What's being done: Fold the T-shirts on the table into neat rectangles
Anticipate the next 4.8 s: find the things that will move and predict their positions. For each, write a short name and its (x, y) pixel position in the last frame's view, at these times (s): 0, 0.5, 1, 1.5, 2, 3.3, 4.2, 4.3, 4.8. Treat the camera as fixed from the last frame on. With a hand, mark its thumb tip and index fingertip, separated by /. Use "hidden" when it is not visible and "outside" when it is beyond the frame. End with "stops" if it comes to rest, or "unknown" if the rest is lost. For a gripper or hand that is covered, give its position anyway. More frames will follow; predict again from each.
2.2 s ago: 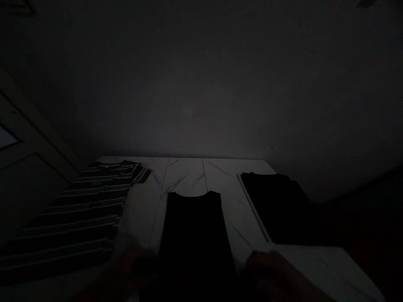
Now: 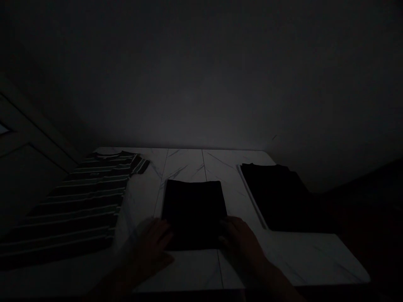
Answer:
black T-shirt: (194, 214) (195, 217) (195, 218) (194, 215) (194, 214) (189, 186) (189, 186) (189, 189) (190, 194)
left hand: (171, 254)/(174, 234) (152, 250)/(162, 249) (187, 199)/(183, 187) (176, 187)/(173, 179) (174, 182)/(172, 180) (182, 191)/(184, 180) (153, 211)/(161, 210) (154, 214)/(161, 214) (169, 193)/(162, 199)
right hand: (221, 234)/(218, 220) (235, 252)/(224, 248) (204, 197)/(207, 184) (210, 187)/(211, 177) (209, 182)/(210, 181) (189, 191)/(190, 178) (220, 213)/(212, 208) (221, 216)/(213, 211) (213, 193)/(216, 196)

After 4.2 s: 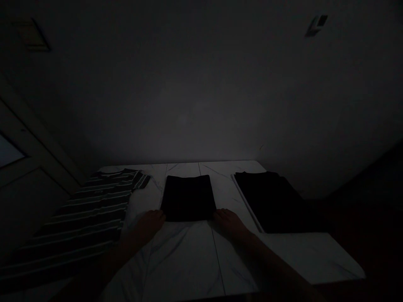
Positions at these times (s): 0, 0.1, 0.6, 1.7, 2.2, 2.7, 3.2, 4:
black T-shirt: (188, 198) (188, 201) (189, 205) (193, 205) (258, 171) (280, 202) (279, 202) (270, 204)
left hand: (156, 224)/(163, 223) (157, 227)/(163, 227) (170, 205)/(164, 211) (173, 214)/(173, 201) (234, 162)/(234, 159) (268, 202)/(262, 198) (272, 212)/(263, 202) (281, 203)/(274, 192)
right hand: (219, 223)/(211, 218) (221, 225)/(212, 221) (211, 203)/(214, 206) (211, 201)/(209, 200) unknown

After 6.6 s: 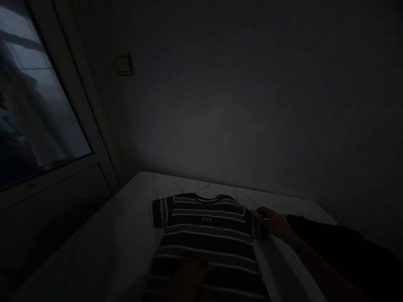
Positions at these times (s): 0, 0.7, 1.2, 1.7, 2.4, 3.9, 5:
striped T-shirt: (207, 252) (219, 229) (217, 222) (220, 225) (223, 238) (234, 241) (225, 237)
left hand: (204, 279)/(209, 260) (206, 199)/(206, 191) (205, 191)/(205, 184) (203, 217)/(206, 205) (226, 232)/(226, 221) (238, 236)/(236, 228) (170, 282)/(169, 267)
right hand: (256, 216)/(254, 212) (243, 195)/(242, 194) (227, 195)/(228, 187) (233, 217)/(233, 205) (277, 291)/(275, 267) outside outside

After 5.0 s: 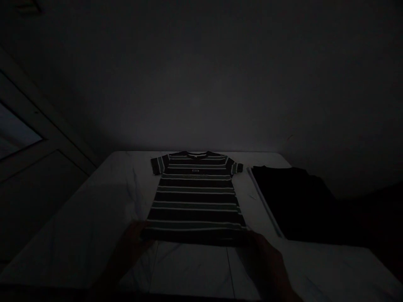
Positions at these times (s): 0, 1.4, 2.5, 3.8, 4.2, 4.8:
striped T-shirt: (195, 194) (195, 198) (195, 197) (198, 199) stops
left hand: (150, 234)/(149, 225) (142, 235)/(150, 223) (236, 194)/(236, 193) (164, 231)/(166, 235) (170, 225)/(169, 227) (183, 194)/(183, 182)
right hand: (254, 249)/(242, 232) (247, 236)/(242, 230) (251, 244)/(242, 236) (260, 252)/(246, 241) (250, 237)/(237, 226) (201, 232)/(198, 208)

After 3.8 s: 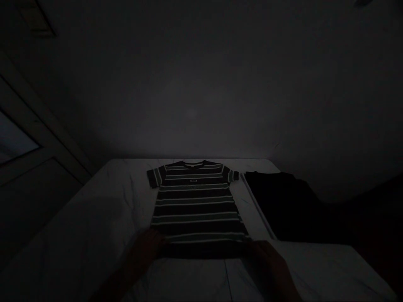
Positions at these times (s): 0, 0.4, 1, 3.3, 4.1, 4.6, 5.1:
left hand: (161, 239)/(163, 244) (167, 231)/(166, 234) (180, 201)/(180, 189) (169, 247)/(177, 230) (165, 255)/(177, 239) (171, 253)/(181, 244) (176, 212)/(181, 205)
right hand: (255, 255)/(242, 245) (245, 241)/(232, 231) (198, 239)/(195, 214) (185, 171)/(185, 171) (189, 176)/(192, 166) (191, 176)/(191, 170) (194, 172)/(193, 167)

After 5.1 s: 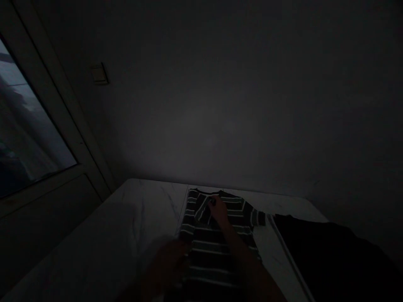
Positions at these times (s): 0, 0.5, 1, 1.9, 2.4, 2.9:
striped T-shirt: (215, 247) (216, 237) (216, 245) (218, 250) (220, 257) (219, 261)
left hand: (186, 258)/(193, 248) (193, 191)/(192, 191) (193, 191)/(191, 190) (192, 241)/(194, 224) outside outside/(184, 293)
right hand: (211, 203)/(209, 197) (212, 204)/(208, 196) (213, 204)/(211, 196) (203, 211)/(203, 202) (203, 211)/(203, 202) (210, 260)/(206, 239)

